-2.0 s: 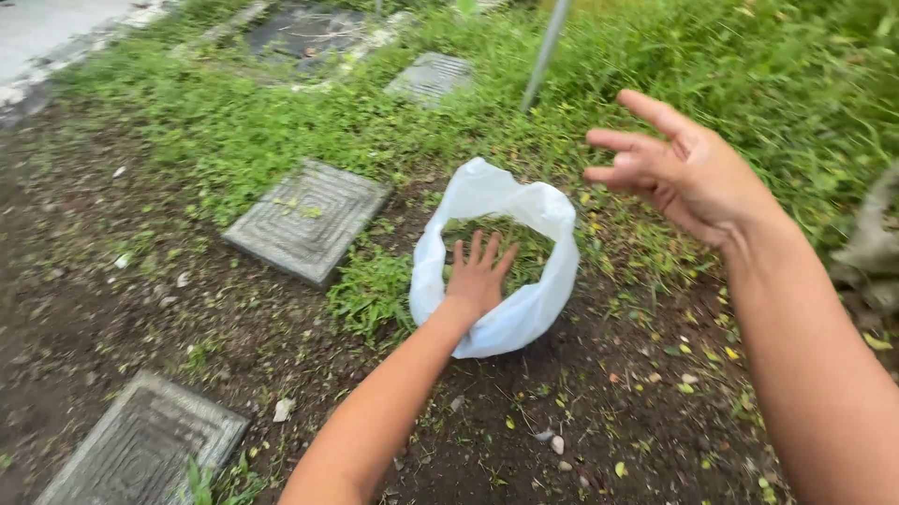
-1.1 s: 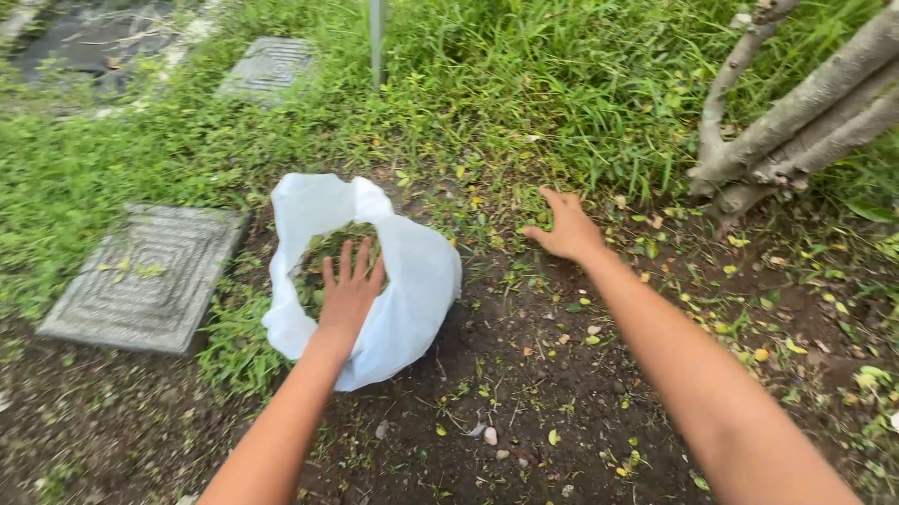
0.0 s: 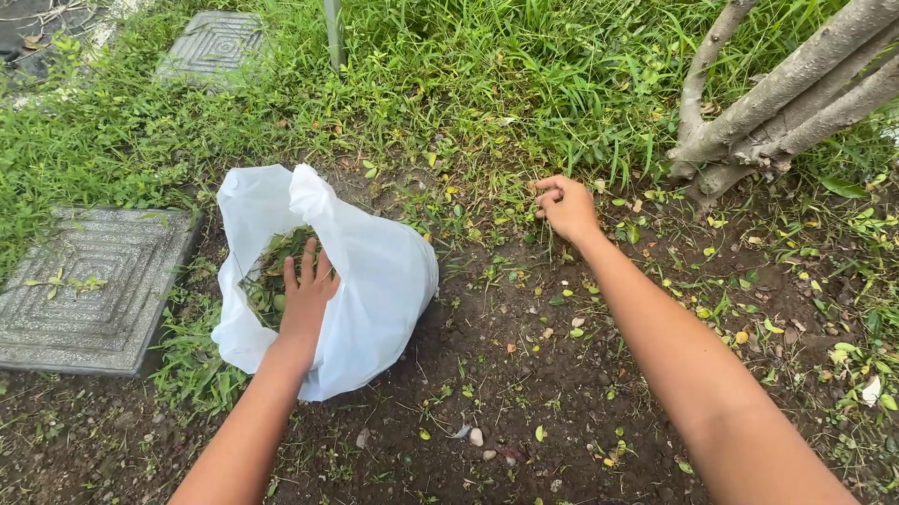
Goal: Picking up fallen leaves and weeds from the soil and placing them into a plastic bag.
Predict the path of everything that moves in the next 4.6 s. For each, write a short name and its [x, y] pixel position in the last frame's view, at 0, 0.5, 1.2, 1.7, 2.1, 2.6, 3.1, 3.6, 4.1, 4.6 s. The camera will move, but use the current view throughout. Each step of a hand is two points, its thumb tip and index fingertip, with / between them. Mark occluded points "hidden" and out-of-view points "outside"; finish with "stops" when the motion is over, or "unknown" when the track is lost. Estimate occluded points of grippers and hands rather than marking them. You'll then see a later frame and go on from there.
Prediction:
white plastic bag: [327, 282] [327, 282] [327, 282] [327, 282] [327, 282] [327, 282] [327, 287] [347, 297] stops
small bunch of green weeds: [545, 224] [537, 223] [558, 237] [566, 243] hidden hidden hidden hidden hidden hidden
left hand: [351, 300]/[348, 251] [342, 297]/[345, 254] [352, 298]/[345, 257] [345, 297]/[345, 258] [338, 294]/[343, 257] [332, 289]/[342, 254] [359, 285]/[346, 245] [382, 298]/[348, 254] [381, 301]/[344, 251] [377, 307]/[344, 256]
right hand: [545, 198]/[538, 184] [515, 213]/[530, 205] [544, 198]/[536, 200] [549, 182]/[557, 211] [581, 148]/[585, 182] [475, 44]/[463, 85] [314, 264]/[305, 253] [366, 270]/[360, 251] [338, 260]/[332, 257] [339, 267]/[333, 252]

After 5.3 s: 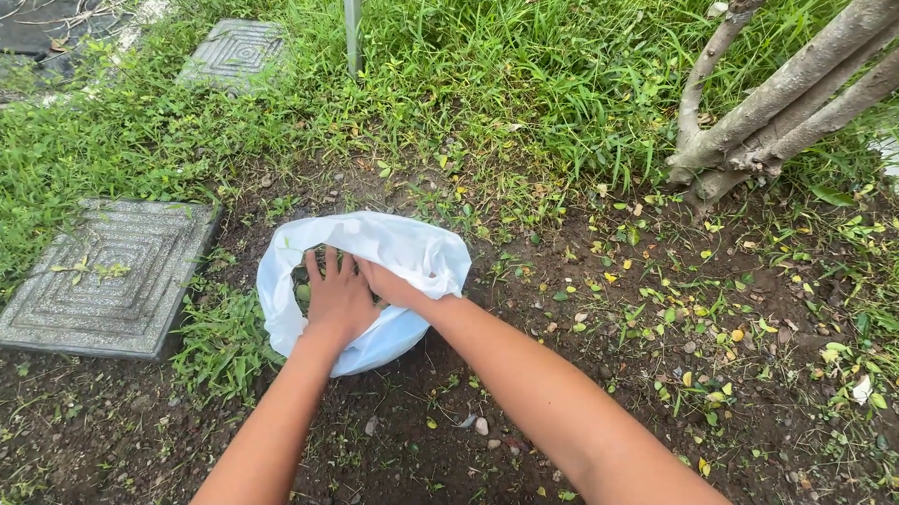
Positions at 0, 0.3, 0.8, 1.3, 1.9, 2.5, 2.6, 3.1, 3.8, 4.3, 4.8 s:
white plastic bag: [361, 290] [357, 283] [320, 285] [336, 266] [336, 266] [336, 266] [336, 266] [336, 266] [336, 266] [336, 266] [344, 278]
left hand: [389, 298]/[359, 249] [395, 292]/[366, 242] [342, 255]/[335, 242] [359, 269]/[343, 230] stops
right hand: [359, 257]/[353, 246] [359, 235]/[354, 225] [351, 268]/[329, 231] [417, 135]/[404, 142] [479, 242]/[479, 228] [510, 245]/[499, 236] [509, 247]/[497, 233] [509, 249]/[511, 239] [505, 248]/[505, 242] [374, 234]/[374, 219] [389, 233]/[386, 225]

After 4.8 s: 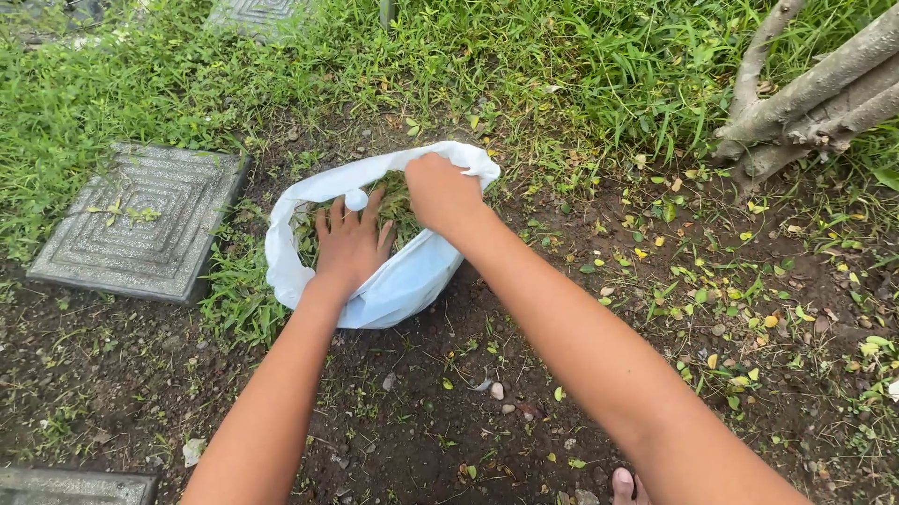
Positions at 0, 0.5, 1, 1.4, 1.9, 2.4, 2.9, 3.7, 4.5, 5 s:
right hand: [423, 192]/[421, 183] [421, 199]/[414, 182] [517, 163]/[514, 165] [544, 236]/[541, 222] [543, 228]/[538, 223] [545, 244]/[530, 222] [537, 216]/[536, 217] [403, 206]/[385, 182] [422, 179]/[426, 168] [562, 242]/[566, 239]

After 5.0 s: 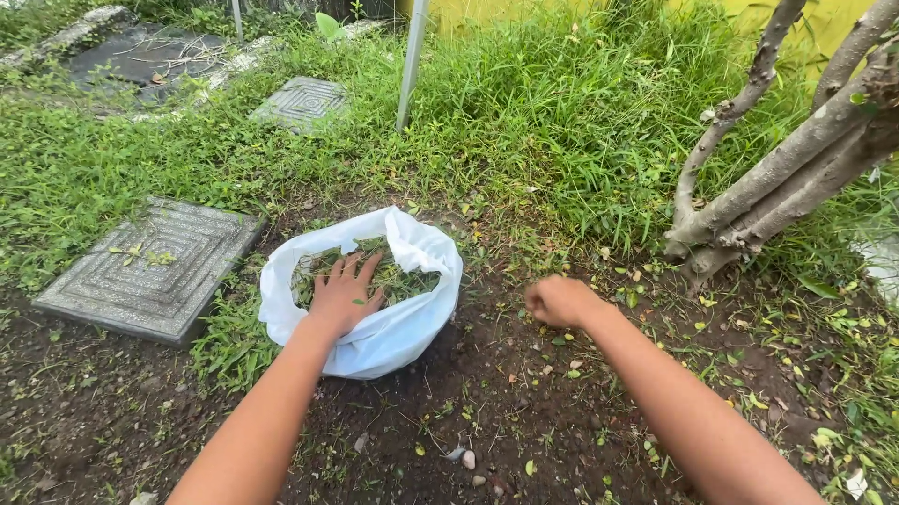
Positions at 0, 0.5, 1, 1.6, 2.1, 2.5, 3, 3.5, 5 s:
white plastic bag: [361, 293] [361, 293] [351, 291] [353, 293] [353, 293] [353, 293] [340, 296] [345, 306] [402, 264]
left hand: [382, 292]/[376, 252] [381, 290]/[375, 252] [378, 296]/[373, 251] [373, 290]/[374, 251] [373, 289]/[374, 253] [372, 291]/[374, 254] [355, 292]/[357, 246] [285, 294]/[288, 257] [509, 353]/[516, 320]
right hand: [533, 309]/[536, 308] [560, 333]/[559, 333] [399, 288]/[387, 270] [547, 264]/[545, 261] [536, 295]/[541, 284] [533, 293]/[540, 294] [395, 279]/[394, 265] [473, 288]/[464, 265] [612, 298]/[611, 273]

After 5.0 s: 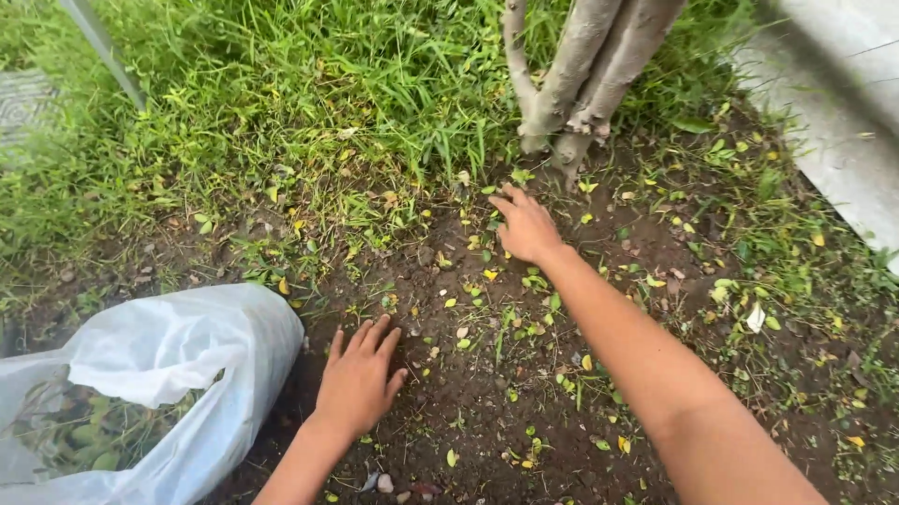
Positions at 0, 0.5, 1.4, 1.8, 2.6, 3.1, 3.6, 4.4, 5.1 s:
right hand: [502, 228]/[492, 198] [490, 248]/[460, 225] [502, 279]/[497, 283] [512, 262]/[484, 247] [525, 257]/[525, 248] [546, 270]/[578, 268] [557, 287]/[546, 234] [501, 258]/[528, 233] [494, 270]/[505, 259]

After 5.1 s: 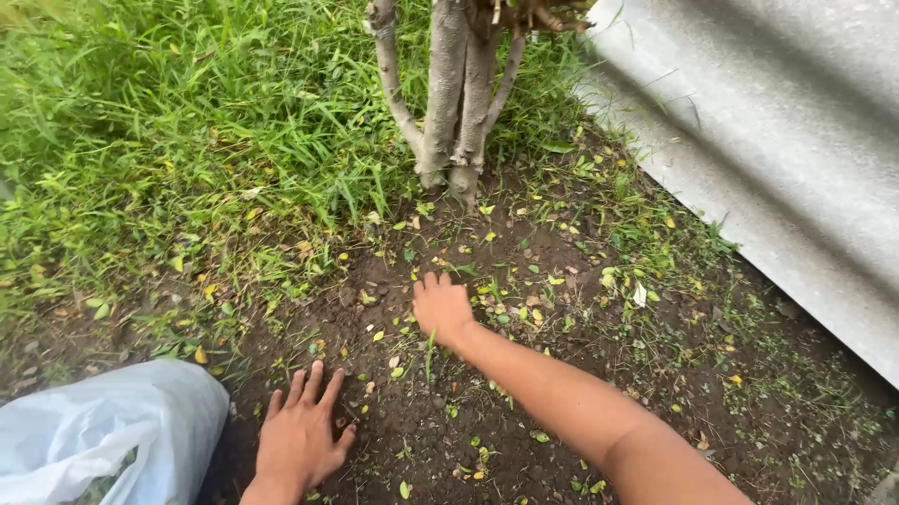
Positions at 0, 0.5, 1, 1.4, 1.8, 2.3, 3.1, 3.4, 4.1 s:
white plastic bag: [98, 442] [98, 442] [98, 442] outside [75, 499] outside outside outside outside
left hand: [349, 430]/[335, 366] [326, 445]/[315, 375] outside outside outside outside outside outside [327, 489]/[330, 461]
right hand: [422, 301]/[431, 288] [411, 267]/[419, 268] [148, 344]/[202, 360] outside/[77, 504] outside/[1, 453] outside [84, 479]/[64, 472] [108, 382]/[91, 373] [398, 291]/[391, 289]

